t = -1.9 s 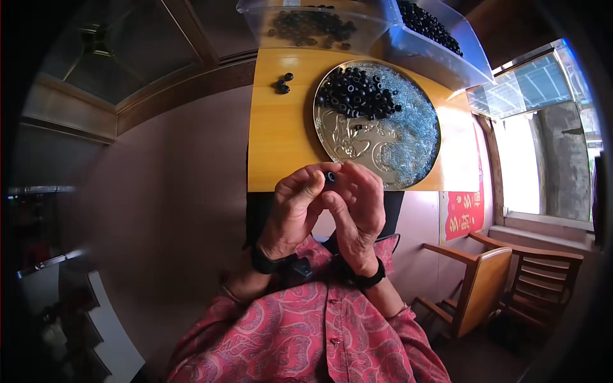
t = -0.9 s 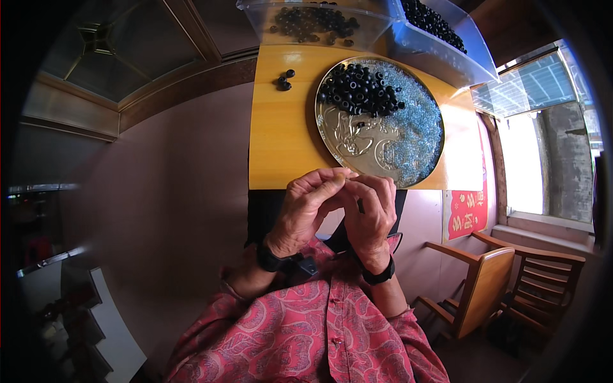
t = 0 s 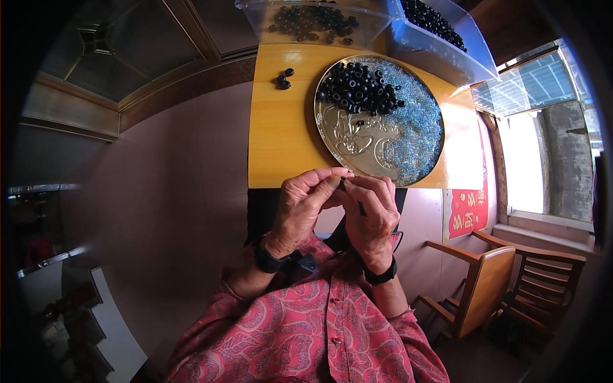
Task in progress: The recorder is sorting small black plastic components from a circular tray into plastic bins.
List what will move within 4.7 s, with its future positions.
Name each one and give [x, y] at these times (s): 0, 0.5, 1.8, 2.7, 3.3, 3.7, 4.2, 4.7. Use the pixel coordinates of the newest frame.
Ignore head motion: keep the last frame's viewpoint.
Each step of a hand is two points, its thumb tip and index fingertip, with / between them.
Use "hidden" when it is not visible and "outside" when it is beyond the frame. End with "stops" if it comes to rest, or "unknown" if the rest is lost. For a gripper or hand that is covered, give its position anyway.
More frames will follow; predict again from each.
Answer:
left hand: [335, 177]/[345, 171] [335, 178]/[344, 175] [338, 179]/[342, 173] [335, 176]/[343, 175] [336, 177]/[341, 177] [339, 181]/[341, 178] [336, 181]/[338, 179] [337, 185]/[341, 185]

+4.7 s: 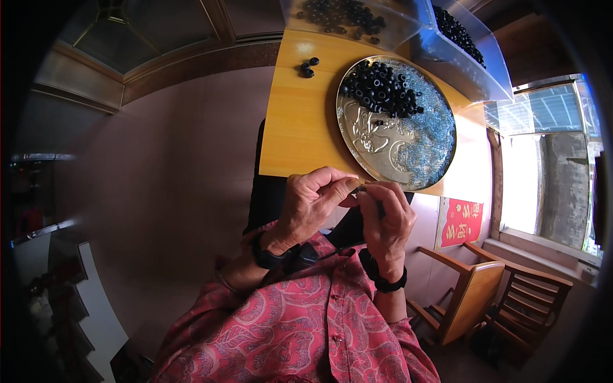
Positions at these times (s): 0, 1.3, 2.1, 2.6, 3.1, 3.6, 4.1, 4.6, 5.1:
left hand: [354, 182]/[356, 182] [345, 188]/[358, 190] [346, 193]/[357, 183] [337, 185]/[348, 181] [336, 182]/[352, 171] [340, 183]/[355, 176] [340, 183]/[354, 174] [342, 189]/[356, 179] [352, 215]/[355, 161]
right hand: [362, 195]/[370, 189] [362, 204]/[366, 196] [324, 201]/[348, 170] [324, 195]/[348, 166] [338, 194]/[355, 167] [342, 198]/[362, 167] [343, 196]/[365, 166] [350, 196]/[370, 169] [347, 205]/[358, 177]

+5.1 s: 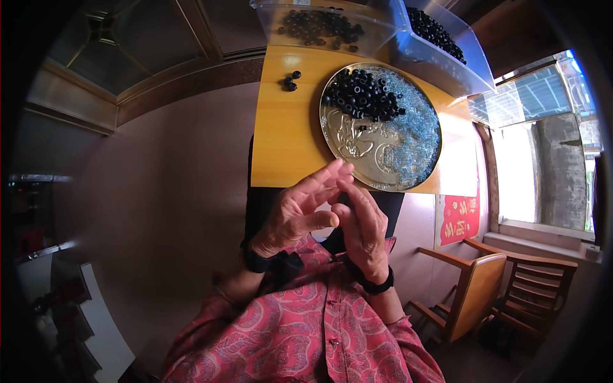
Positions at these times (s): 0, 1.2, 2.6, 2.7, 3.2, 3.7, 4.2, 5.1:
round black plastic cap: [344, 199] [354, 201] [343, 201] [349, 196] [342, 193] [340, 194] [333, 192] [319, 173]
left hand: [340, 217]/[340, 165] [350, 220]/[354, 181] [356, 209]/[359, 184] [353, 205]/[358, 179] [332, 186]/[337, 182] [329, 186]/[334, 183] [324, 184]/[328, 181] [281, 172]/[289, 169]
right hand: [335, 208]/[344, 181] [369, 202]/[352, 186] [354, 204]/[346, 190] [352, 201]/[349, 185] [335, 202]/[345, 181] [331, 203]/[340, 180] [339, 199]/[336, 180] [322, 180]/[326, 168]

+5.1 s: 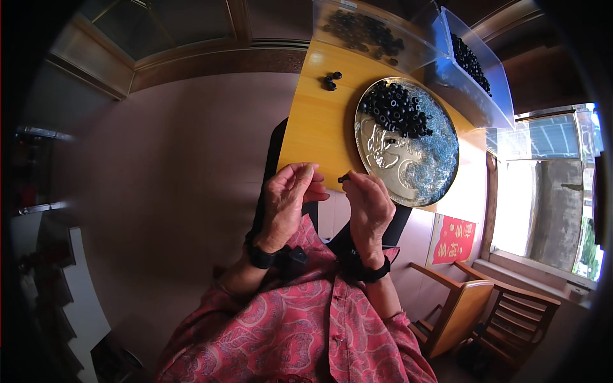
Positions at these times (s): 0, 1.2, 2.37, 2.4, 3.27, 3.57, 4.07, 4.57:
round black plastic cap: [346, 177] [354, 183] [364, 197] [364, 197] [355, 188] [354, 184] [351, 177] [365, 176]
small black plastic insert: [340, 180] [348, 185] [358, 200] [358, 200] [350, 190] [347, 173] [342, 145] [342, 145]
left hand: [310, 169]/[317, 168] [339, 192]/[342, 177] [353, 203]/[359, 191] [354, 204]/[360, 191] [340, 194]/[343, 180] [315, 180]/[313, 165] [325, 179]/[325, 168] [316, 162]/[319, 155]
right hand: [348, 184]/[354, 173] [364, 187]/[361, 177] [373, 201]/[367, 186] [374, 200]/[368, 186] [357, 192]/[361, 178] [346, 182]/[349, 173] [351, 182]/[356, 171] [371, 180]/[366, 168]

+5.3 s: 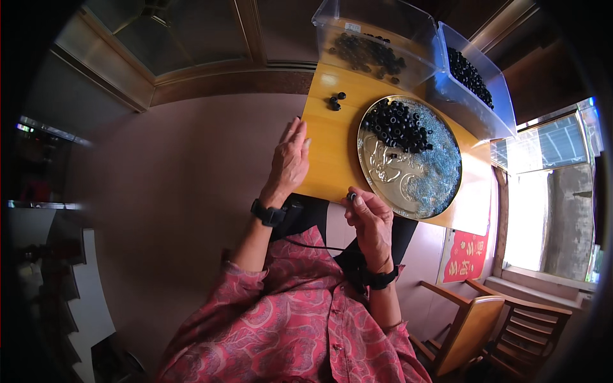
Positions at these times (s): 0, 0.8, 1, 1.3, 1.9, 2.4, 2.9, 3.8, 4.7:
round black plastic cap: [351, 197] [359, 196] [364, 197] [371, 196] [372, 201] [369, 203] [361, 194] [370, 194] [368, 209]
small black plastic insert: [299, 119] [338, 154] [348, 164] [363, 179] hidden hidden hidden hidden hidden
tiny translucent blue ring: hidden hidden hidden hidden hidden hidden hidden [381, 200] [371, 208]
left hand: [305, 141]/[302, 120] [346, 175]/[346, 168] [351, 179]/[350, 175] [357, 183]/[359, 177] [364, 183]/[368, 174] [366, 203]/[372, 196] [356, 189]/[363, 187] [363, 190]/[373, 185] [365, 206]/[372, 203]
right hand: [358, 198]/[351, 190] [366, 197]/[360, 188] [371, 198]/[364, 189] [378, 197]/[371, 189] [380, 202]/[373, 194] [376, 202]/[365, 202] [408, 199]/[410, 197] [386, 203]/[387, 203] [372, 213]/[383, 202]

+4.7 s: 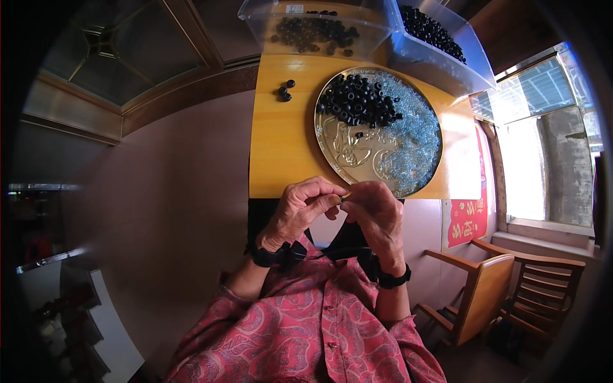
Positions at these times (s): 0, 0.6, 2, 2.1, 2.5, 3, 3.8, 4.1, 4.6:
round black plastic cap: [340, 200] [337, 192] [353, 186] [357, 188] [360, 189] [353, 187] stops
small black plastic insert: [359, 135] [359, 135] [375, 178] [372, 181] [368, 182] [366, 187] [362, 185] stops
tiny translucent blue ring: [344, 198] [338, 192] [354, 186] [358, 188] [362, 189] [354, 187] hidden hidden hidden
left hand: [336, 197]/[344, 193] [328, 183]/[343, 183] [343, 177]/[358, 175] [347, 178]/[361, 178] [352, 182]/[362, 179] [342, 180]/[357, 179] stops
right hand: [346, 203]/[356, 188] [361, 177]/[361, 177] [382, 178]/[374, 169] [379, 183]/[372, 174] [372, 187]/[370, 175] [371, 191]/[367, 182] [366, 191]/[364, 181] [365, 193]/[364, 182] [363, 194]/[366, 186]

